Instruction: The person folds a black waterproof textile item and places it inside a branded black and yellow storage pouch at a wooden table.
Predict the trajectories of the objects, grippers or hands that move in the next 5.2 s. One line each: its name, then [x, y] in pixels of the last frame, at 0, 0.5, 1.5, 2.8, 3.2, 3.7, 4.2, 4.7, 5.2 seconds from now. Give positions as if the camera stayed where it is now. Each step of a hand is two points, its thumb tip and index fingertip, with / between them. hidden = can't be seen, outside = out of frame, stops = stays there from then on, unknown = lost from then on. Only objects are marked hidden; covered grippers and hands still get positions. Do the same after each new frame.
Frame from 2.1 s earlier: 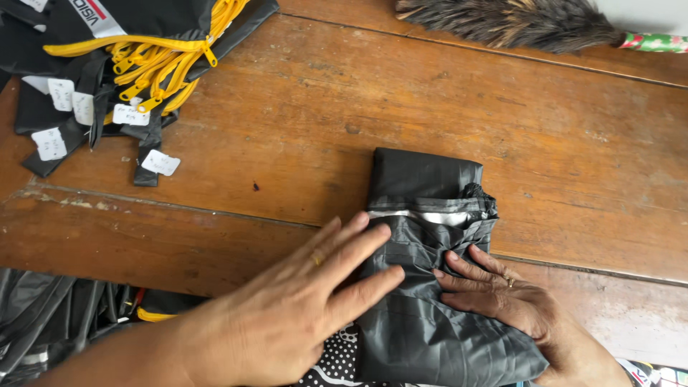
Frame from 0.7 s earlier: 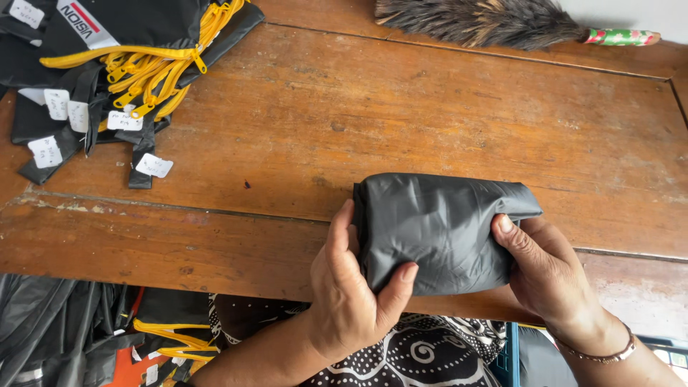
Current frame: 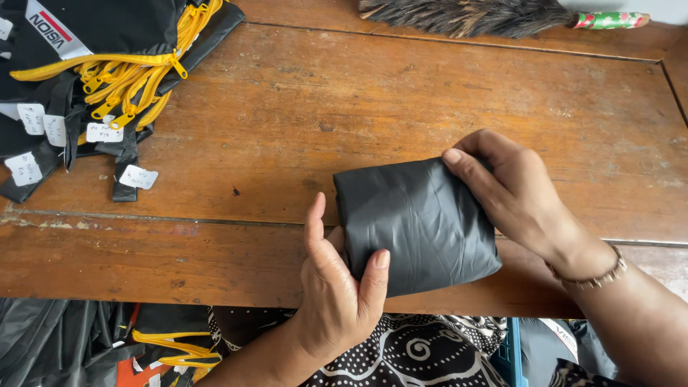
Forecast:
folded black waterproof textile: [416, 226] [410, 224] [430, 293] [430, 238] [444, 225] [456, 239] [465, 104] [442, 95] [451, 116]
left hand: [382, 253]/[319, 197] [367, 235]/[310, 189] [417, 335]/[351, 173] [434, 290]/[406, 183] [433, 284]/[400, 191] [450, 301]/[417, 191] [457, 151]/[419, 92] [426, 147]/[404, 71] [423, 156]/[407, 92]
right hand: [449, 157]/[453, 169] [420, 165]/[444, 187] [468, 298]/[443, 234] [410, 291]/[394, 185] [481, 314]/[493, 217] [476, 314]/[501, 221] [545, 81]/[532, 2] [468, 156]/[491, 86] [473, 147]/[512, 132]

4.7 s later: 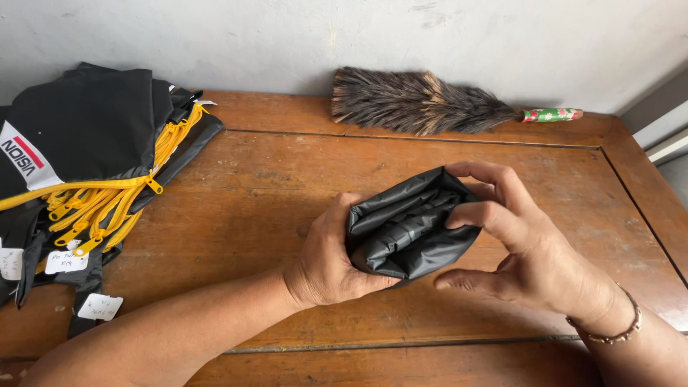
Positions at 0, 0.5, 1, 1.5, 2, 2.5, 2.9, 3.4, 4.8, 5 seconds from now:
folded black waterproof textile: [412, 226] [422, 240] [416, 233] [404, 243] [392, 243] [389, 242] [384, 238] [391, 245] [384, 191] [386, 217]
left hand: [402, 276]/[374, 200] [400, 282]/[379, 214] [402, 259]/[368, 196] [373, 180]/[361, 204] [354, 178]/[351, 212] [359, 182]/[343, 187] [356, 179]/[340, 187] [358, 188]/[342, 185] [367, 215]/[355, 172] [352, 207]/[374, 191]
right hand: [443, 285]/[455, 223] [447, 273]/[481, 254] [429, 264]/[481, 242] [466, 187]/[464, 196] [406, 302]/[423, 203] [423, 271]/[398, 191] [380, 265]/[382, 193] [387, 249]/[403, 172] [474, 261]/[489, 116] [435, 285]/[429, 164]

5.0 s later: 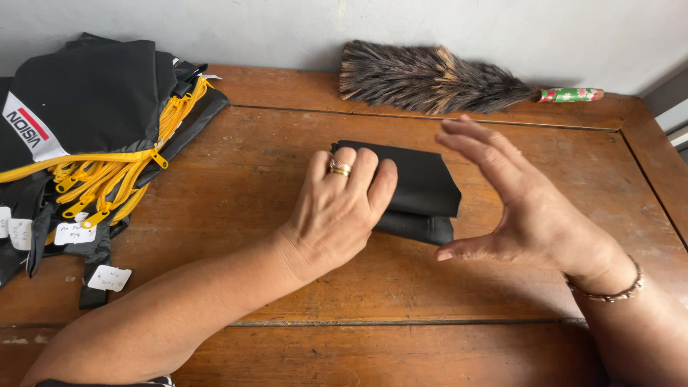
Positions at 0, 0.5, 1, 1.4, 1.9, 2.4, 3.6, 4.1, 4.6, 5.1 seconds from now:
folded black waterproof textile: [393, 191] [414, 206] [409, 209] [407, 206] [406, 210] [403, 213] [403, 216] [400, 224] stops
left hand: [359, 180]/[382, 165] [370, 211]/[390, 186] [384, 242]/[383, 180] [364, 253]/[378, 148] [377, 201]/[369, 138] [387, 214]/[374, 155] [359, 196]/[378, 165] [351, 199]/[368, 180] [343, 199]/[358, 183] [337, 196]/[374, 185]
right hand: [441, 262]/[442, 136] [429, 256]/[423, 187] [437, 270]/[442, 218] [415, 265]/[428, 179] [428, 238]/[430, 176] [433, 232]/[430, 170] [458, 255]/[436, 187] [445, 254]/[411, 215] [428, 272]/[406, 231] [411, 298]/[407, 231]

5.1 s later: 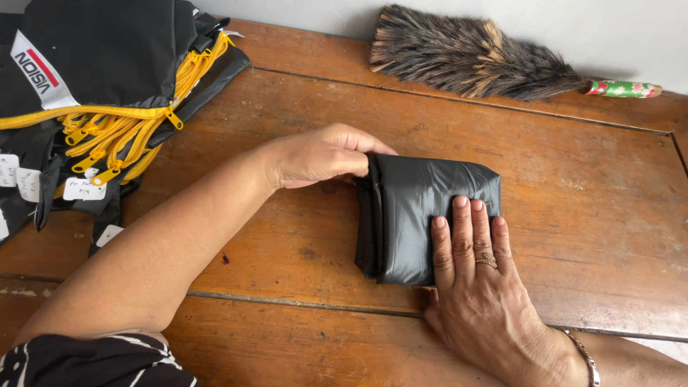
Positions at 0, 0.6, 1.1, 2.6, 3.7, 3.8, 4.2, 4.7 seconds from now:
left hand: [363, 177]/[403, 168] [365, 177]/[389, 165] [366, 150]/[384, 129] [440, 290]/[450, 183] [435, 277]/[450, 191] [437, 277]/[450, 191] [436, 271]/[448, 192] [437, 229]/[449, 187]
right hand: [431, 290]/[437, 221] [415, 285]/[438, 216] [413, 286]/[435, 218] [427, 261]/[457, 169] [420, 265]/[461, 168] [420, 265]/[461, 167] [428, 273]/[438, 216] [398, 307]/[398, 290]

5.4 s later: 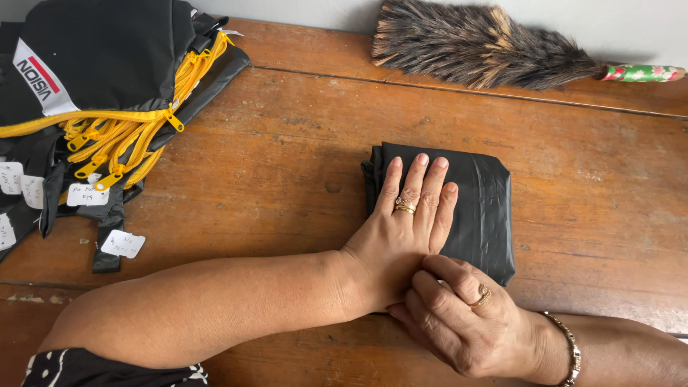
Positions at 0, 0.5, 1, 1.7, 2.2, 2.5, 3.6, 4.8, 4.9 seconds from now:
folded black waterproof textile: [441, 213] [441, 212] [440, 212] [440, 212] [436, 213] [437, 214] [435, 163] [440, 155] [459, 153]
left hand: [442, 220]/[453, 184] [441, 221]/[453, 184] [444, 227]/[453, 185] [451, 229]/[453, 184] [437, 283]/[454, 188] [437, 282]/[455, 189] [388, 194]/[431, 144] [417, 212]/[430, 143] [407, 189]/[409, 117]
right hand: [393, 306]/[414, 296] [393, 307]/[414, 293] [394, 302]/[431, 291] [395, 304]/[418, 277] [448, 239]/[466, 141] [441, 242]/[453, 154] [476, 226]/[466, 141] [454, 233]/[490, 123] [463, 213]/[528, 91]

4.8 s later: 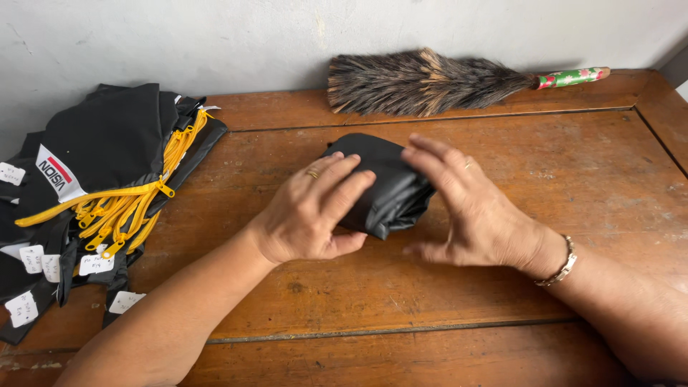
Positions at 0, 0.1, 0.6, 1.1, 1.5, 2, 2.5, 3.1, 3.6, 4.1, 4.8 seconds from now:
folded black waterproof textile: [376, 185] [389, 181] [395, 194] [398, 198] [396, 201] [407, 215] [409, 214] [404, 246] [391, 229] [370, 218] [358, 217]
left hand: [366, 235]/[366, 176] [352, 218]/[343, 159] [386, 250]/[331, 159] [383, 244]/[344, 166] [387, 246]/[351, 184] [398, 270]/[369, 235] [392, 260]/[350, 224] [370, 224]/[348, 182] [349, 175]/[348, 175] [375, 189]/[362, 172] [398, 245]/[385, 174]
right hand: [411, 249]/[412, 152] [415, 230]/[436, 121] [408, 232]/[421, 169] [425, 252]/[429, 179] [429, 234]/[441, 175] [441, 259]/[457, 208] [450, 242]/[460, 202] [452, 215]/[474, 201] [420, 214]/[410, 159] [421, 255]/[392, 211] [416, 248]/[388, 213]

